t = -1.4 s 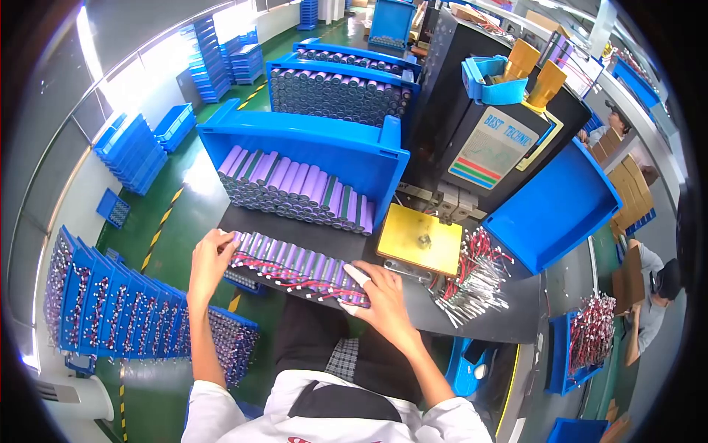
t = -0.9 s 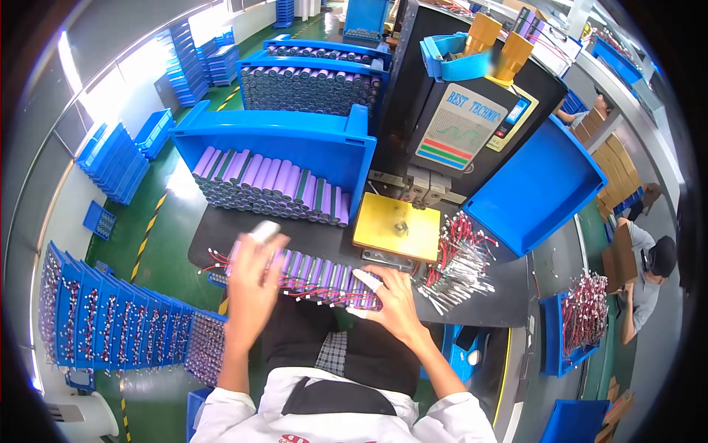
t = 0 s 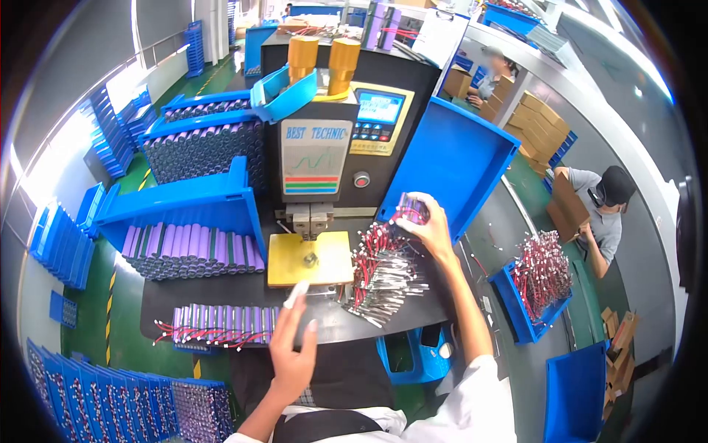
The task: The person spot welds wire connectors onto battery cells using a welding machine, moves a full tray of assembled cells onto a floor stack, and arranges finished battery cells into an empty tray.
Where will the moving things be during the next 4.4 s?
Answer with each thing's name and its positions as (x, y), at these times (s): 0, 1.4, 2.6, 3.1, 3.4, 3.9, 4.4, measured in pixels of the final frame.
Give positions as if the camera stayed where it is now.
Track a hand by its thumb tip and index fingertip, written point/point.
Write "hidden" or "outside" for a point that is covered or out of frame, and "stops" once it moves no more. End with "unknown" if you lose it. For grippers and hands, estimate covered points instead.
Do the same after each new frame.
bunch of purple wired battery cells: (254, 323) (254, 323) (254, 323) (239, 324) (276, 323) (393, 270) (430, 223)
bunch of purple wired battery cells: (208, 322) (208, 322) (208, 322) (201, 323) (232, 323) (248, 323) (248, 323)
pair of purple wired battery cells: (180, 322) (180, 322) (180, 322) (182, 324) (209, 324) stops
left hand: (308, 325)/(302, 291) (237, 332)/(240, 318) (163, 323)/(160, 308) (173, 320)/(174, 321) (200, 322)/(200, 322) (207, 316)/(205, 321) (207, 317)/(203, 318)
right hand: (397, 222)/(409, 199) (414, 228)/(423, 213) (407, 271)/(411, 248) (243, 346)/(235, 311) (275, 348)/(266, 313) (374, 296)/(383, 251) (422, 238)/(423, 214)

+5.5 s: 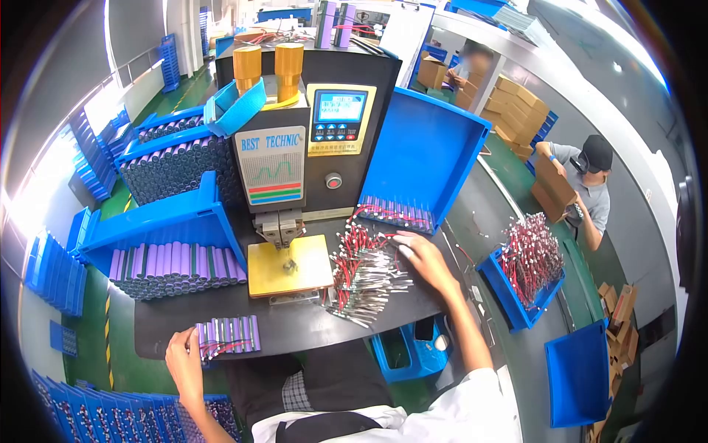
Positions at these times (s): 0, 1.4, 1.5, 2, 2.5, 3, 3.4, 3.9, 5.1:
bunch of purple wired battery cells: (236, 334) (236, 334) (236, 334) (236, 334) (223, 336) (273, 333) (270, 332) (268, 334) (399, 233)
pair of purple wired battery cells: (205, 339) (205, 339) (205, 339) (205, 339) (199, 339) (244, 336) (242, 334) (239, 331) hidden
blue plastic tray: (424, 162) (444, 172) stops
right hand: (403, 248)/(398, 238) (467, 197)/(471, 190) unknown

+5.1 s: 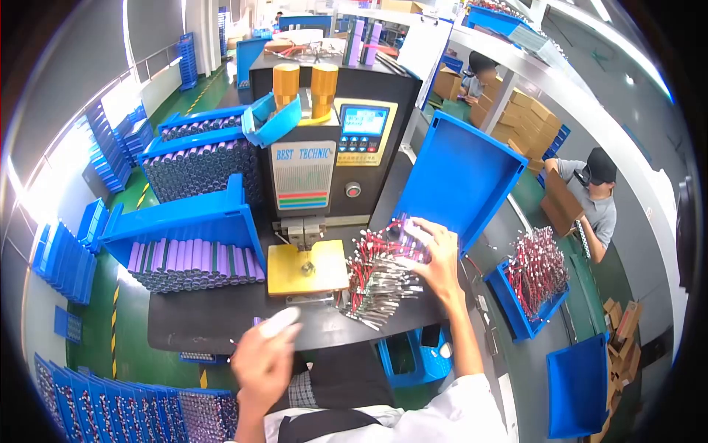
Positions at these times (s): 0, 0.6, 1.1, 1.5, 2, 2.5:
bunch of purple wired battery cells: (413, 241) (411, 258) (419, 217) (411, 219) stops
left hand: (290, 343)/(294, 326) (394, 285)/(390, 259) (368, 277)/(361, 248) (309, 319)/(314, 303) (286, 322)/(292, 310) (270, 324)/(275, 313)
right hand: (399, 261)/(410, 228) (397, 282)/(405, 246) (411, 224)/(421, 203) (399, 227)/(407, 208) (431, 208)/(437, 197) (428, 232)/(434, 222)

